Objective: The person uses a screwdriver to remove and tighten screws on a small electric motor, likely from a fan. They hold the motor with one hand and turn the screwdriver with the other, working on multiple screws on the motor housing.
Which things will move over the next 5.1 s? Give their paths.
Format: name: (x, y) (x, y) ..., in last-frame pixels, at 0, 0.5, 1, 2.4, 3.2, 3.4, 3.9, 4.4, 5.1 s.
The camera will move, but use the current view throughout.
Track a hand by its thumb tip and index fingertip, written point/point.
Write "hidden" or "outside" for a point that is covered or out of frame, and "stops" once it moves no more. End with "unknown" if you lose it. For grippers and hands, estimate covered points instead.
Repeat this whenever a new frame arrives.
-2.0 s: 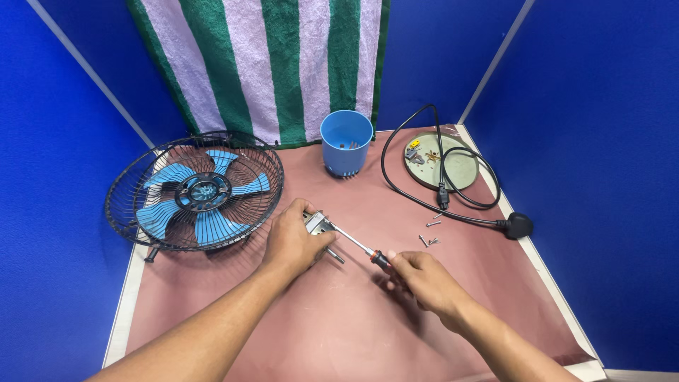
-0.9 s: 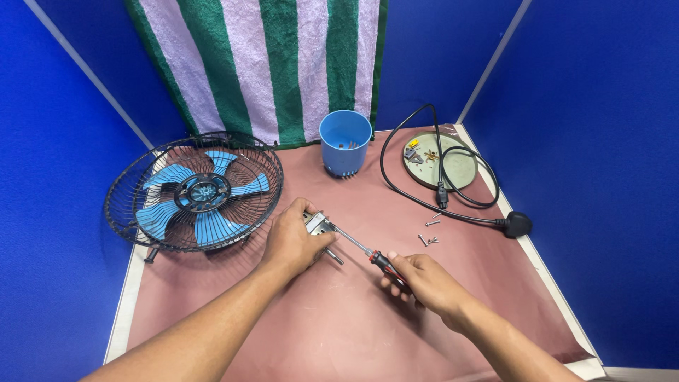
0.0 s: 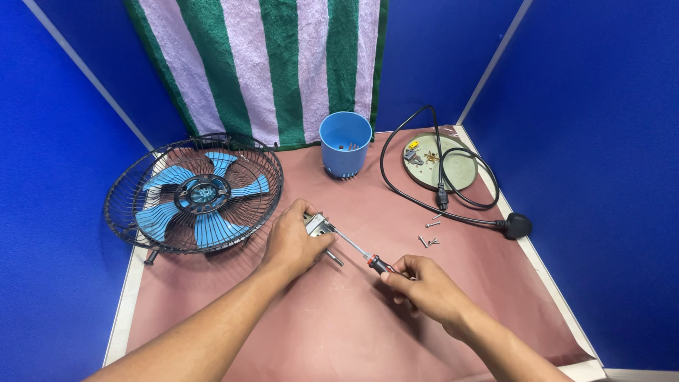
right hand: (382, 276)/(390, 284) (391, 265)/(388, 281) (383, 278)/(397, 277) (395, 264)/(394, 284) (394, 264)/(393, 285) (381, 280)/(395, 277) (388, 277)/(401, 277) (390, 265)/(397, 276) (384, 265)/(399, 261)

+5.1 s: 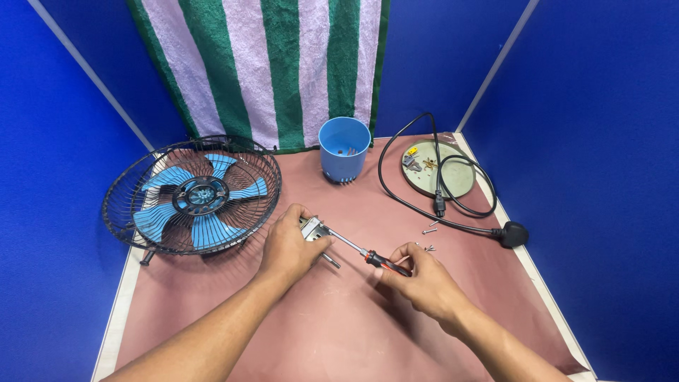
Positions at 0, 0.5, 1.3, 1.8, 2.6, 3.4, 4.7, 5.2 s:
right hand: (379, 271)/(394, 267) (382, 282)/(385, 276) (386, 254)/(388, 264) (384, 257)/(390, 268) (391, 249)/(389, 264) (388, 243)/(388, 259) (380, 260)/(390, 264) (386, 271)/(397, 261)

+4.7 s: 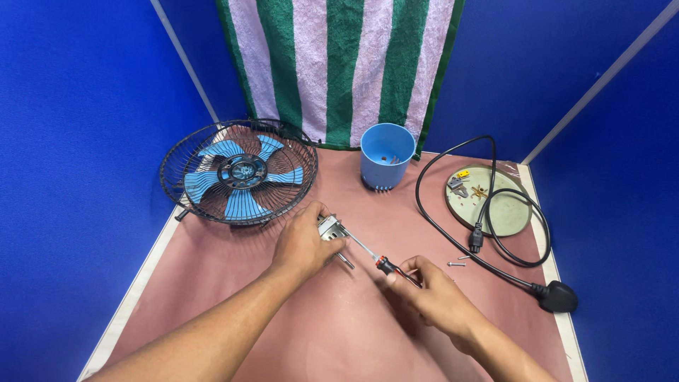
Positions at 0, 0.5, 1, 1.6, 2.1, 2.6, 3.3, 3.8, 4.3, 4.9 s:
right hand: (390, 278)/(401, 285) (393, 291)/(409, 284) (390, 289)/(409, 280) (394, 278)/(401, 287) (389, 279)/(395, 289) (393, 278)/(395, 290) (384, 285)/(395, 284) (380, 293)/(395, 288) (384, 292)/(396, 287) (390, 280)/(397, 289)

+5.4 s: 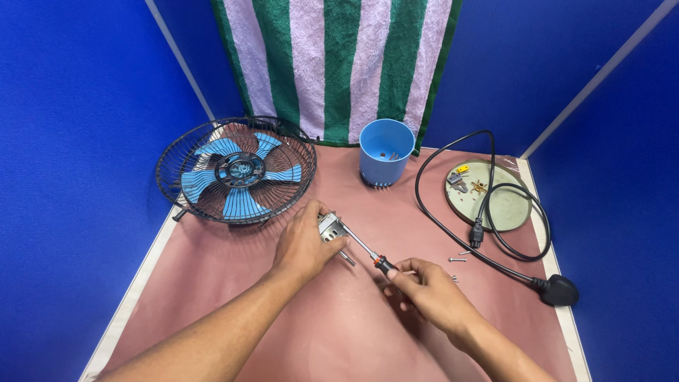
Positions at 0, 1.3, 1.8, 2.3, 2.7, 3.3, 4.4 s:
small silver electric motor: (330, 228) (330, 229) (335, 246) (356, 245) (357, 242) (359, 249) (363, 254)
screwdriver with red and black handle: (379, 261) (384, 262) (422, 257) (400, 252) (394, 242) (388, 250) (389, 255)
left hand: (346, 242)/(325, 216) (347, 243)/(330, 215) (348, 275)/(330, 223) (337, 265)/(332, 240) (347, 262)/(333, 246) (335, 253)/(330, 253) (341, 256)/(336, 258)
right hand: (394, 275)/(391, 280) (395, 272)/(392, 283) (400, 261)/(396, 275) (378, 252)/(377, 257) (371, 252)/(382, 259) (364, 272)/(381, 272) (364, 272)/(382, 271)

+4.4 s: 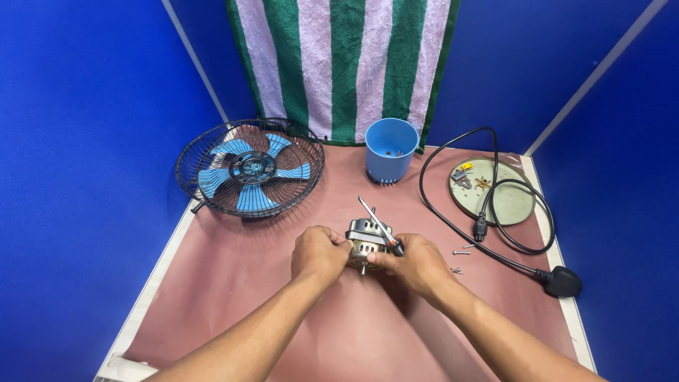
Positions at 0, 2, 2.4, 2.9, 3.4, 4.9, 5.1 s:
screwdriver with red and black handle: (394, 244) (397, 254) (399, 253) (392, 252) (388, 253) (401, 254) (401, 256)
right hand: (370, 260)/(387, 260) (372, 272)/(389, 270) (375, 271)/(391, 269) (365, 269)/(378, 265) (363, 269)/(377, 268) (383, 271)/(395, 273) (384, 275)/(391, 272)

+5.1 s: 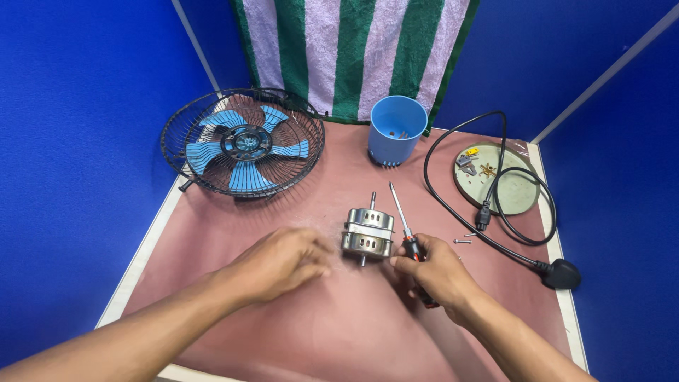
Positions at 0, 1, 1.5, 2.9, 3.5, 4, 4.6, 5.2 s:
small silver electric motor: (368, 235) (371, 221) (366, 223) (368, 214) (367, 212) (355, 207) stops
screwdriver with red and black handle: (410, 240) (418, 238) (420, 240) (405, 215) (405, 223) (403, 242) (404, 255) (396, 253)
left hand: (326, 278)/(323, 272) (379, 245)/(374, 192) (348, 203)/(349, 200) (372, 236)/(369, 202) (368, 234)/(366, 226) (339, 217)/(342, 210) (336, 214)/(338, 207) (332, 212)/(334, 205)
right hand: (392, 259)/(399, 257) (405, 245)/(402, 253) (406, 245)/(402, 252) (387, 231)/(388, 219) (389, 237)/(388, 220) (410, 265)/(403, 242) (412, 274)/(407, 255) (402, 272)/(397, 251)

